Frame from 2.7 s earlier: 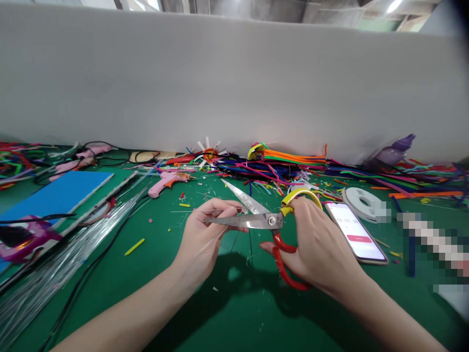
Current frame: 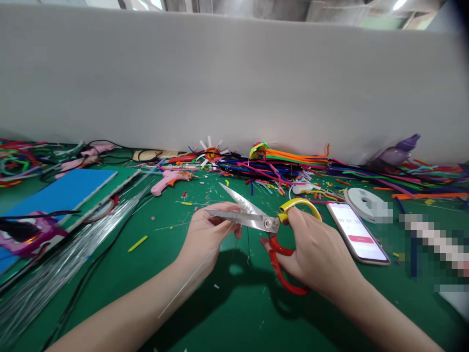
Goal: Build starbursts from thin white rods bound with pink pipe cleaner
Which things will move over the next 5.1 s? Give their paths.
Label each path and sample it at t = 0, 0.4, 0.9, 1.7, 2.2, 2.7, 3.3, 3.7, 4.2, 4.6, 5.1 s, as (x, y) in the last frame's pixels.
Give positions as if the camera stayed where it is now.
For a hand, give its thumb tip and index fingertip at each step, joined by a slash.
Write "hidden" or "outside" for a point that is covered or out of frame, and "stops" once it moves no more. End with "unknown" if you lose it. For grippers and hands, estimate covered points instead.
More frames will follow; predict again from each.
red and yellow handled scissors: (270, 225) (268, 225) (269, 221) (274, 225) (273, 226) (282, 219) (276, 226) (279, 224) (279, 230) (275, 234) (275, 236)
thin white rod starburst: (242, 212) (241, 214) (240, 212) (243, 220) (242, 217) (218, 196) (232, 209) (235, 209) (233, 214) (230, 219) (229, 218)
left hand: (246, 216)/(240, 215) (247, 215)/(241, 215) (242, 214)/(241, 211) (249, 226)/(245, 225) (246, 221)/(241, 220) (222, 198)/(220, 199) (234, 215)/(231, 212) (223, 215)/(235, 214) (212, 224)/(237, 216) (228, 222)/(233, 225) (230, 227)/(228, 231)
right hand: (268, 239)/(286, 229) (271, 239)/(287, 233) (262, 237)/(283, 227) (274, 237)/(288, 218) (271, 239)/(287, 218) (277, 233)/(297, 219) (268, 249)/(289, 227) (271, 247)/(294, 227) (270, 256)/(292, 237) (268, 264)/(293, 248) (267, 269)/(294, 251)

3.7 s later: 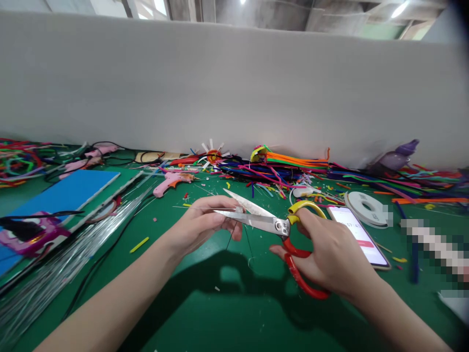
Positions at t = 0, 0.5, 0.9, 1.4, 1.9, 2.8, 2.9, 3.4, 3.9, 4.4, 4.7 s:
red and yellow handled scissors: (281, 227) (281, 232) (277, 237) (277, 238) (277, 238) (286, 220) (288, 219) (280, 224) (279, 225) (278, 230) (282, 233)
thin white rod starburst: (239, 211) (238, 216) (234, 221) (233, 220) (232, 221) (232, 217) (234, 215) (234, 204) (236, 207) (242, 221) (245, 226)
left hand: (228, 217)/(239, 216) (218, 226)/(241, 218) (232, 224)/(237, 227) (234, 228)/(232, 233) (234, 227)/(231, 235) (234, 217)/(233, 222) (234, 215)/(235, 218) (232, 205)/(234, 207) (235, 206)/(235, 211) (240, 221)/(241, 226) (244, 228)/(248, 232)
right hand: (273, 249)/(295, 230) (272, 258)/(293, 240) (270, 266)/(294, 251) (269, 271)/(295, 254) (273, 259)/(301, 254) (273, 244)/(295, 234) (275, 243)/(294, 223) (272, 247)/(293, 227) (271, 248)/(292, 223) (271, 254)/(291, 227) (273, 256)/(291, 227)

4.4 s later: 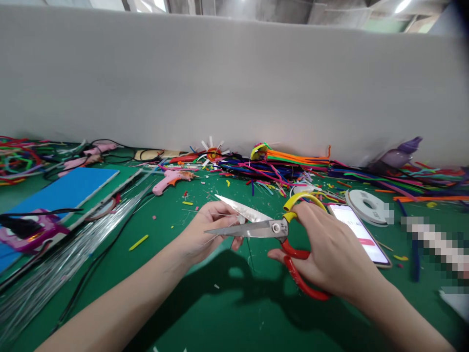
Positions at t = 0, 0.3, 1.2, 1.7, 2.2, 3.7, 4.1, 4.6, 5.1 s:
thin white rod starburst: (241, 219) (244, 224) (243, 220) (245, 224) (247, 229) stops
left hand: (239, 219)/(240, 224) (243, 225)/(247, 229) (243, 212)/(245, 229) (243, 220)/(245, 231) (250, 228)/(246, 234) (250, 223)/(248, 233) (250, 226)/(252, 236) (249, 223)/(248, 234) (249, 221)/(244, 242)
right hand: (270, 252)/(291, 225) (272, 254)/(292, 225) (269, 253)/(286, 220) (268, 256)/(287, 224) (267, 263)/(290, 231) (273, 246)/(290, 216) (275, 243)/(295, 230) (275, 240)/(294, 232) (274, 238)/(296, 230)

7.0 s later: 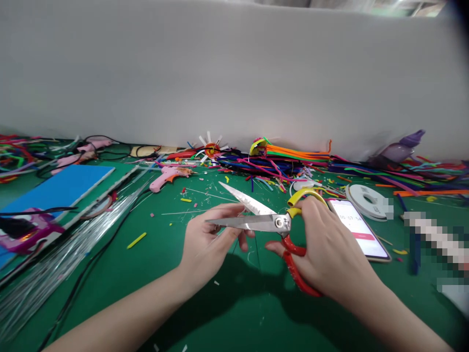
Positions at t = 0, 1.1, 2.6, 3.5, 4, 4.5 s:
red and yellow handled scissors: (281, 223) (284, 222) (281, 218) (281, 206) (276, 203) (277, 203)
thin white rod starburst: (245, 214) (249, 215) (246, 218) (245, 195) (260, 206) (271, 214)
left hand: (244, 217)/(249, 214) (253, 238)/(258, 248) (249, 232)/(258, 235) (242, 207)/(248, 196) (253, 217)/(263, 211) (262, 222)/(271, 236)
right hand: (271, 239)/(293, 220) (274, 234)/(297, 219) (275, 231)/(305, 227) (282, 214)/(294, 208) (284, 206)/(280, 200) (281, 219)/(276, 219)

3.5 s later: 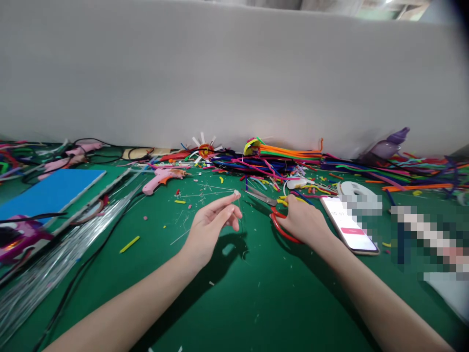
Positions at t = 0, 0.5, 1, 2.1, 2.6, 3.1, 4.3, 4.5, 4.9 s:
thin white rod starburst: (237, 195) (251, 205) (262, 213) (259, 224) (258, 229) (259, 227) (258, 230) stops
left hand: (234, 207)/(240, 196) (245, 216)/(254, 210) (253, 221)/(262, 234) (262, 235)/(261, 250) (258, 233)/(258, 253) (255, 231)/(252, 252) (251, 235)/(251, 237) (251, 235)/(251, 241) (251, 238)/(250, 242)
right hand: (275, 212)/(287, 206) (276, 205)/(272, 199) (272, 217)/(268, 217) (268, 228)/(261, 224) (270, 233)/(260, 228) (271, 231)/(263, 228) (268, 232)/(261, 231) stops

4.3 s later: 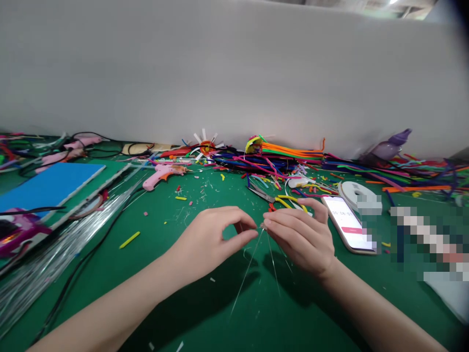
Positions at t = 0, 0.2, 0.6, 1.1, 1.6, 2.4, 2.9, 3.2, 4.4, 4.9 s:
left hand: (256, 231)/(256, 233) (256, 232)/(255, 238) (256, 234)/(254, 239) (254, 234)/(252, 229) (250, 229)/(248, 231) (260, 238)/(257, 236) (250, 233)/(253, 235) (253, 234)/(256, 230) (259, 239)/(266, 233) (249, 220)/(256, 216)

